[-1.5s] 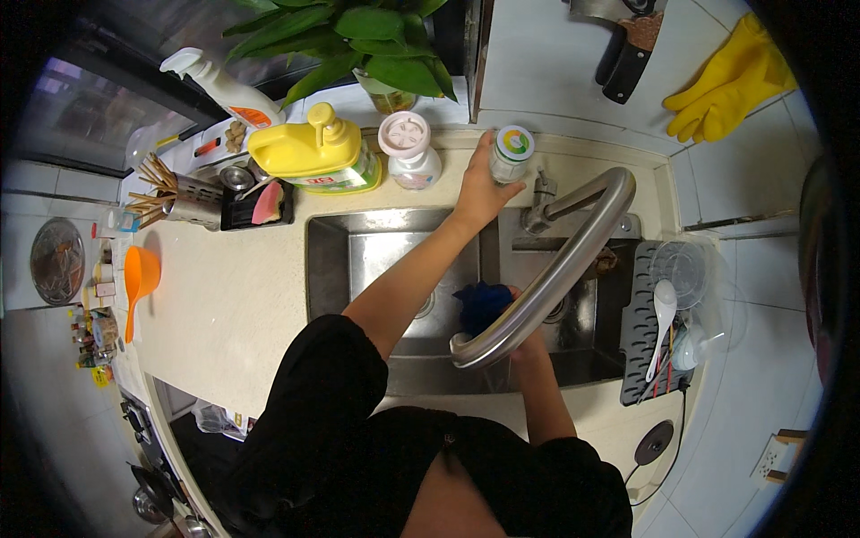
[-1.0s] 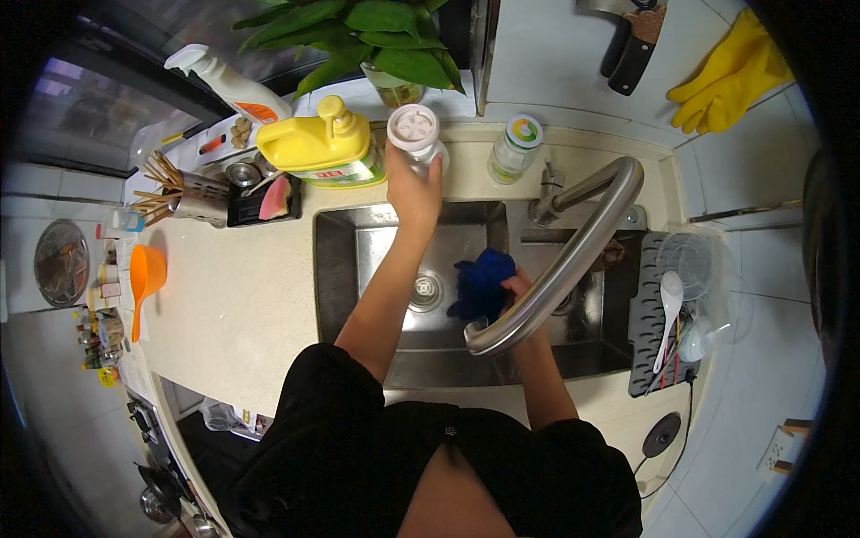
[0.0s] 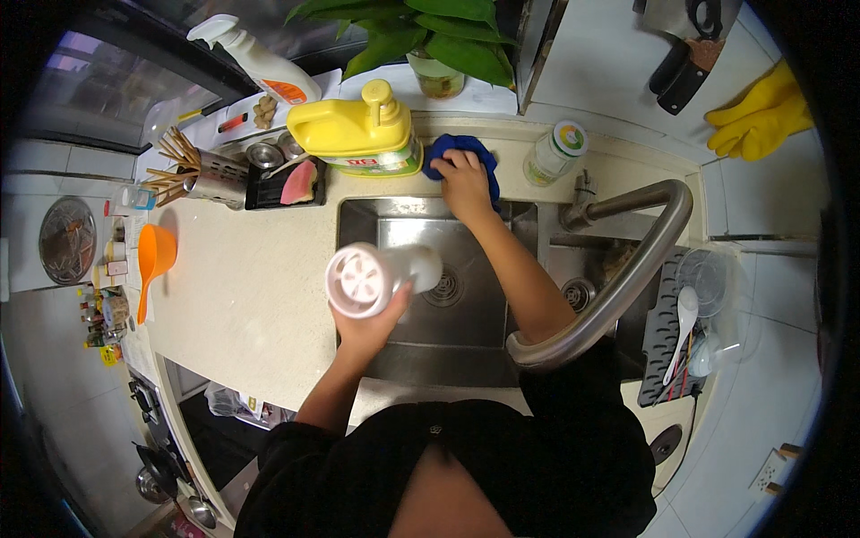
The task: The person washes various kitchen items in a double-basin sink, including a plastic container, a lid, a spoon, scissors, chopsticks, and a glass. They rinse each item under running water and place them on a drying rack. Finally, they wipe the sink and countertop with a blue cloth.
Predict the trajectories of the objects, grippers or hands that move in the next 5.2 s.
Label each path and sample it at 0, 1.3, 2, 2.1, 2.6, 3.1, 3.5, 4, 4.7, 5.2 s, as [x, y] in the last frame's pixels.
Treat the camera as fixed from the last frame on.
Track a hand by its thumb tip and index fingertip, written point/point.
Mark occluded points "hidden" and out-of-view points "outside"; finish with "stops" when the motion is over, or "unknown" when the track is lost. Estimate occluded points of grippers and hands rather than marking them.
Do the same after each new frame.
blue cloth: [461, 161] [447, 265] [370, 172] [376, 180] [436, 177] [460, 334] [446, 326] [473, 409] [456, 403] [435, 388]
white soap bottle with pink top: [380, 276] [489, 146] stops
yellow detergent jug: [357, 134] [351, 182] [327, 365] [330, 356] [326, 270] [384, 147] [377, 142] stops
left hand: [406, 284]/[376, 258] [303, 192]/[299, 172] [288, 377]/[283, 368] [292, 373]/[286, 364] [276, 278]/[272, 259] [346, 132]/[345, 118] [351, 204]/[355, 165] [477, 428]/[469, 420] [432, 433]/[434, 401] [401, 404]/[402, 368]
right hand: [448, 179]/[437, 165] [458, 248]/[456, 226] [334, 184]/[330, 167] [349, 176]/[345, 159] [422, 168]/[427, 151] [459, 312]/[449, 294] [478, 329]/[477, 298] [538, 391]/[537, 369] [478, 409]/[483, 381] [468, 403]/[466, 389]

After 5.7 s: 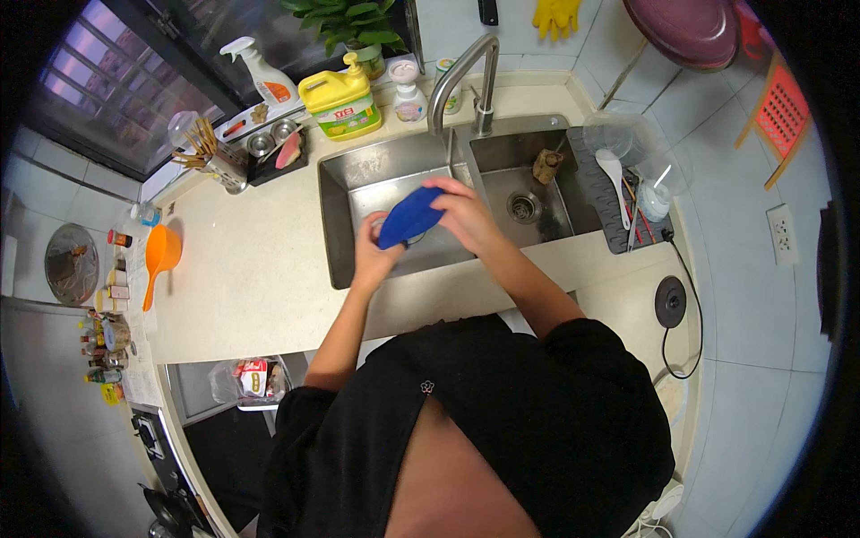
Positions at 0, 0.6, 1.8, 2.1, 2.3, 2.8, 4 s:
blue cloth: [410, 217] [414, 230] [456, 201] [464, 196] [527, 126] [492, 161] [469, 239]
left hand: [402, 245]/[392, 218] [386, 210]/[398, 212] [408, 204]/[412, 202] [419, 204]/[427, 213] [401, 233]/[407, 239] [406, 247]/[409, 250] [380, 264]/[384, 262]
right hand: [429, 210]/[417, 196] [399, 246]/[390, 249] [406, 233]/[411, 229] [466, 199]/[473, 184] [521, 137]/[533, 129] [494, 158]/[491, 144] [473, 241]/[476, 230]

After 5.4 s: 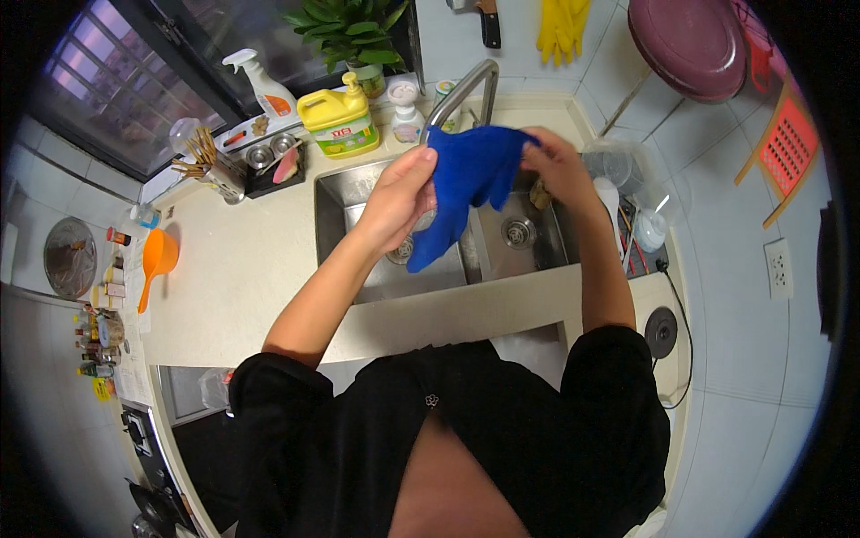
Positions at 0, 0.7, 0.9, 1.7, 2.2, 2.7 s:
blue cloth: [468, 182] [474, 113] [465, 113] stops
left hand: [428, 153]/[448, 158] [441, 109]/[432, 109] [409, 130]/[402, 126] [442, 120]/[467, 114] [446, 118]/[460, 109] [424, 150]/[432, 144]
right hand: [525, 145]/[514, 135] [479, 55]/[478, 51] [503, 74]/[505, 74] [515, 117]/[498, 104] [442, 123]/[468, 99] [550, 160]/[555, 141]

